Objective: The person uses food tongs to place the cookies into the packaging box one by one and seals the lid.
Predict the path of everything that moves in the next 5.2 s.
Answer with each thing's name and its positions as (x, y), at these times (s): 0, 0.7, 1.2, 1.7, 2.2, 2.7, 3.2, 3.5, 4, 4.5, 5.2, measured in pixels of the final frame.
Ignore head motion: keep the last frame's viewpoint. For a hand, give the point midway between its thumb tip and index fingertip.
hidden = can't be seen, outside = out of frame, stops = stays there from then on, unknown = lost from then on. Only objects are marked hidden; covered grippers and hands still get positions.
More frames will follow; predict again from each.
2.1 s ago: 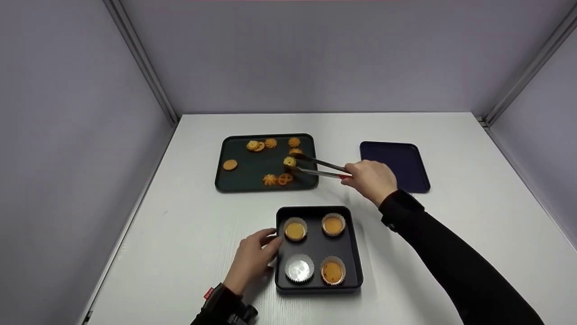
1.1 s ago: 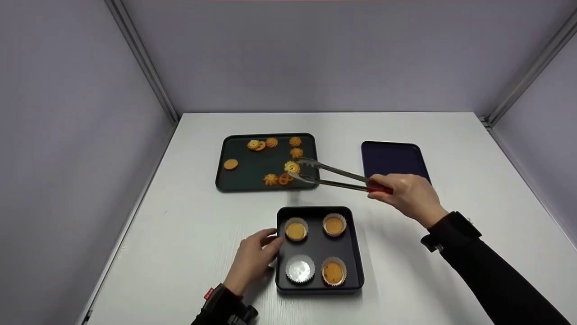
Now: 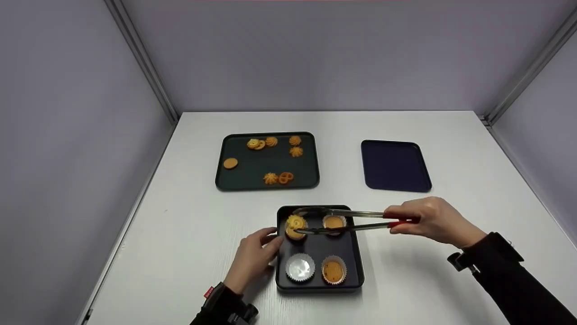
metal tongs with red handles: (362, 221) (362, 237) (365, 243) (364, 249) (364, 249) (366, 245) (370, 229) (376, 211) (394, 177) (412, 162) (449, 163)
yellow swirl cookie: (295, 222) (296, 246) (300, 256) (301, 264) stops
right hand: (387, 226) (388, 240) (393, 245) (392, 249) (391, 250) (392, 247) (396, 233) (403, 221) (412, 193) (426, 183) (455, 183)

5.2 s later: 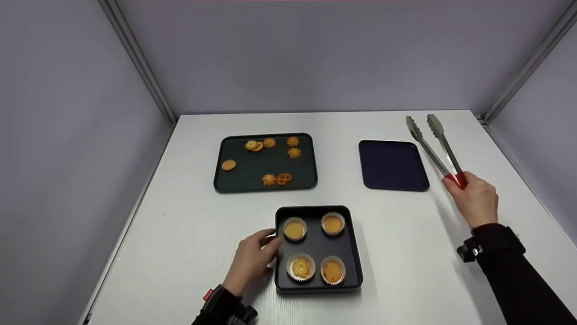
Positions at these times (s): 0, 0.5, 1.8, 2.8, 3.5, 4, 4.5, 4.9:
metal tongs with red handles: (445, 162) (452, 171) (452, 183) stops
dark blue square lid: (394, 165) (394, 165) (394, 165) (394, 165) (393, 168) (394, 178) (391, 173) (389, 170)
right hand: (452, 182) (457, 189) (458, 200) (404, 178) (396, 196) (397, 203) (404, 187) (412, 174)

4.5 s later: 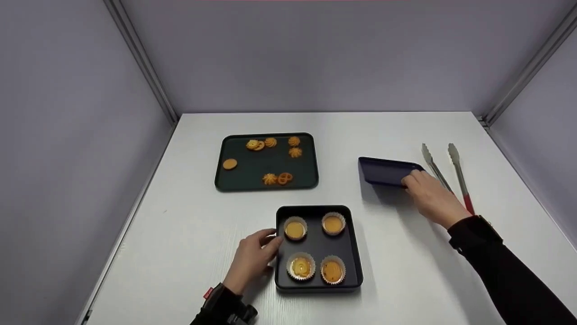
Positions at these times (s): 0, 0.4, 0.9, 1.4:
dark blue square lid: (392, 173) (389, 170) (389, 161) (371, 166)
left hand: (279, 235) (279, 235) (277, 233) (273, 211)
right hand: (405, 188) (412, 175) (418, 161) (409, 162)

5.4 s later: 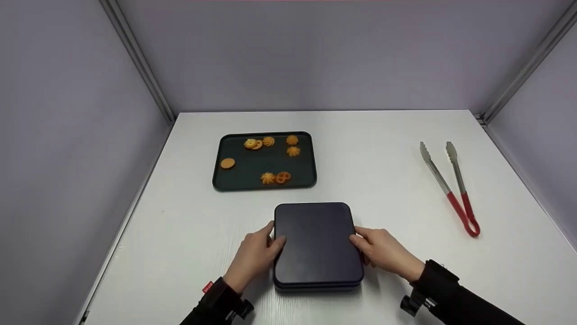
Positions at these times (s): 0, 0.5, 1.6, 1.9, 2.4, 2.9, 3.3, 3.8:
left hand: (279, 229) (281, 222) (284, 225) (301, 256) (302, 263) (303, 262) stops
right hand: (346, 239) (348, 229) (352, 222) (339, 253) (335, 262) stops

